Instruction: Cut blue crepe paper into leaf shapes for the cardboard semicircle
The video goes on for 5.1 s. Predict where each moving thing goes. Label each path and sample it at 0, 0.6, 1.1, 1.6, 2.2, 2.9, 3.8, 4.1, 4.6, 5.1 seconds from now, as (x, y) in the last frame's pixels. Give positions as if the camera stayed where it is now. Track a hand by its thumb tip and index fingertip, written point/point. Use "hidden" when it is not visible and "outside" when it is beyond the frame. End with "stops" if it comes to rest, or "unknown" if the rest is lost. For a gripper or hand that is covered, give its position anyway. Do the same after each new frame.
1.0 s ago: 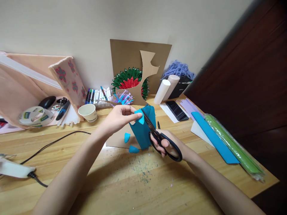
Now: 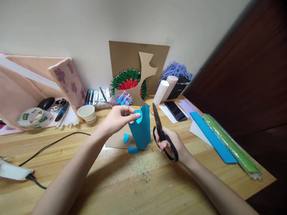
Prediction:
black-handled scissors: (161, 133) (162, 116) (164, 116) (169, 123) (168, 127) (172, 127) (189, 121) (175, 128) (199, 124) (195, 119)
blue crepe paper sheet: (142, 130) (146, 134) (148, 143) (157, 149) (163, 159) (158, 154) (152, 121) (149, 116) (170, 119) (167, 124)
blue paper leaf: (139, 116) (144, 126) (147, 128) (132, 103) hidden hidden (135, 128) hidden hidden hidden
left hand: (142, 115)/(138, 118) (150, 125)/(144, 128) (151, 127)/(146, 129) (136, 107)/(133, 110) (149, 123)/(148, 127) (157, 129)/(152, 132) (141, 109)/(138, 114) (132, 107)/(129, 115) (154, 126)/(151, 128) (153, 141)/(145, 141)
right hand: (155, 143)/(158, 139) (149, 131)/(154, 123) (150, 132)/(156, 123) (161, 143)/(161, 135) (162, 144)/(159, 139) (158, 135)/(162, 132) (175, 119)/(176, 121) (173, 126)/(163, 125) (178, 118)/(184, 121) (173, 119)/(181, 120)

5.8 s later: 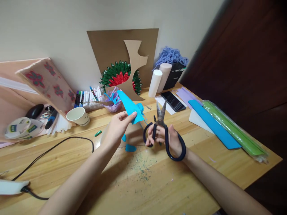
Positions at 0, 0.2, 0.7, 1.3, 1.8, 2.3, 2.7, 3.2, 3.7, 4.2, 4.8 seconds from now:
black-handled scissors: (161, 127) (152, 139) (152, 139) (150, 138) (151, 139) (150, 139) (150, 139) (160, 135) (160, 134) (157, 135) (156, 135)
blue crepe paper sheet: (130, 107) (122, 99) (130, 109) (127, 109) (127, 110) (127, 106) (128, 107) (145, 91) (143, 100) (146, 99) (151, 102)
left hand: (138, 113)/(138, 116) (135, 110)/(135, 113) (142, 116)/(141, 116) (141, 116)/(141, 118) (141, 116)/(141, 118) (140, 115)/(138, 117) (144, 117)/(137, 123) (155, 110)/(153, 112) (154, 112)/(151, 115) (150, 114)/(144, 105) (146, 115)/(141, 105)
right hand: (170, 122)/(151, 135) (162, 135)/(144, 151) (162, 137)/(141, 148) (162, 137)/(142, 149) (159, 140)/(144, 149) (154, 142)/(148, 149) (161, 138)/(147, 151) (180, 139)/(154, 149) (174, 140)/(154, 149) (168, 140)/(153, 148) (163, 141)/(153, 146)

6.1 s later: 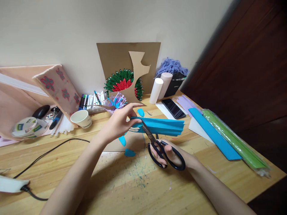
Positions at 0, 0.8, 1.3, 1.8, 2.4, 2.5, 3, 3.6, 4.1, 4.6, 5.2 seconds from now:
black-handled scissors: (155, 143) (156, 141) (155, 142) (154, 142) (154, 143) (154, 143) (155, 141) (155, 142) (155, 141) (164, 130) (173, 129)
blue crepe paper sheet: (160, 127) (157, 128) (159, 130) (153, 129) (154, 131) (154, 131) (152, 130) (157, 132) (160, 134) (172, 141) (172, 141)
blue paper leaf: hidden hidden (139, 118) (138, 119) (139, 123) (139, 123) (140, 120) (142, 122) (144, 124) (143, 121) (138, 118)
left hand: (140, 120)/(143, 106) (140, 119)/(136, 109) (141, 118)/(135, 107) (140, 117)/(135, 106) (143, 121)/(137, 109) (142, 120)/(135, 109) (142, 120)/(137, 109) (145, 122)/(140, 112) (145, 123)/(142, 112) (143, 119)/(143, 117) (137, 116)/(135, 118)
right hand: (171, 147)/(157, 157) (171, 145)/(156, 154) (172, 147)/(155, 155) (162, 150)/(156, 153) (167, 150)/(155, 156) (163, 150)/(156, 155) (168, 147)/(155, 153) (164, 147)/(154, 153) (165, 148)/(154, 153) (157, 133)/(161, 139) (168, 137)/(173, 132)

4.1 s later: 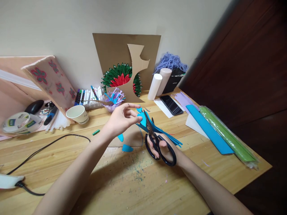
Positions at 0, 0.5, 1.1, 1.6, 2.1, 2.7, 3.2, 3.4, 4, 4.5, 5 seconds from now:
black-handled scissors: (153, 136) (162, 126) (170, 125) (156, 128) (151, 129) (144, 134) (146, 141) (148, 135) (150, 134) (150, 139) (148, 143)
blue crepe paper sheet: (157, 130) (170, 136) stops
blue paper leaf: (121, 137) (121, 137) (121, 137) (121, 137) (121, 137) (121, 137) (121, 137) (121, 138) (120, 140) (128, 141) (135, 149)
blue paper leaf: (127, 148) (127, 148) (127, 148) (127, 148) (127, 148) (130, 149) (136, 148) (139, 145) (139, 143) (137, 148) (138, 152)
blue paper leaf: (142, 119) (140, 116) (136, 113) (106, 134) stops
left hand: (143, 119)/(141, 108) (141, 115)/(141, 112) (135, 112)/(133, 113) (108, 131)/(108, 127) (122, 135)/(121, 136) (134, 152)/(131, 148) (135, 146)/(136, 144) (123, 140)/(126, 138) (122, 142)/(119, 140) (132, 143)/(133, 145) (139, 152)/(138, 153)
right hand: (163, 143)/(151, 148) (155, 129)/(158, 135) (165, 133)/(170, 128) (149, 130)/(154, 133) (149, 133)/(154, 135) (143, 140)/(145, 138) (136, 150)/(141, 144) (138, 142)/(143, 137) (140, 142)/(142, 136) (142, 150)/(144, 145) (140, 148)/(142, 146)

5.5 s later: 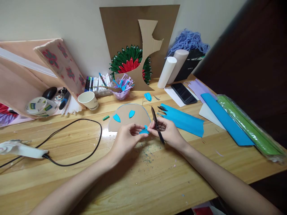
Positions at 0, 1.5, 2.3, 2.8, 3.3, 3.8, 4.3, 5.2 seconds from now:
blue paper leaf: (145, 130) (147, 135) stops
left hand: (148, 135)/(145, 130) (147, 136)/(146, 129) (146, 133)/(145, 127) (148, 136)/(148, 135) (149, 136)/(147, 137) (149, 136)/(148, 140) (148, 130)/(147, 137) (152, 135)/(150, 137)

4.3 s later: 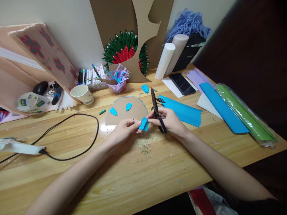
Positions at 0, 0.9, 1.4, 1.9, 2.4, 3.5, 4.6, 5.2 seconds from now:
black-handled scissors: (157, 115) (154, 117) (154, 114) (159, 109) (161, 107) (155, 116) (159, 109) (159, 109)
blue paper leaf: (129, 107) (129, 107) (129, 107) (130, 106) (139, 110) (142, 121) (126, 109) (126, 107)
blue paper leaf: (143, 124) (144, 125) (140, 124) (133, 122) stops
blue paper leaf: (146, 126) (146, 127) (144, 123) (147, 118) (149, 116) (146, 127) (149, 120) (149, 120)
left hand: (145, 122)/(144, 129) (148, 127)/(147, 129) (141, 122)/(141, 126) (130, 109)/(128, 107) (137, 112)/(138, 116) (145, 121)/(142, 123) (126, 107)/(129, 108) (123, 109)/(127, 109)
right hand: (146, 123)/(149, 117) (144, 124)/(148, 119) (145, 120)/(149, 117) (150, 114)/(154, 112) (151, 114)/(155, 111) (148, 124)/(150, 119) (150, 117)/(154, 113) (151, 117)/(155, 113)

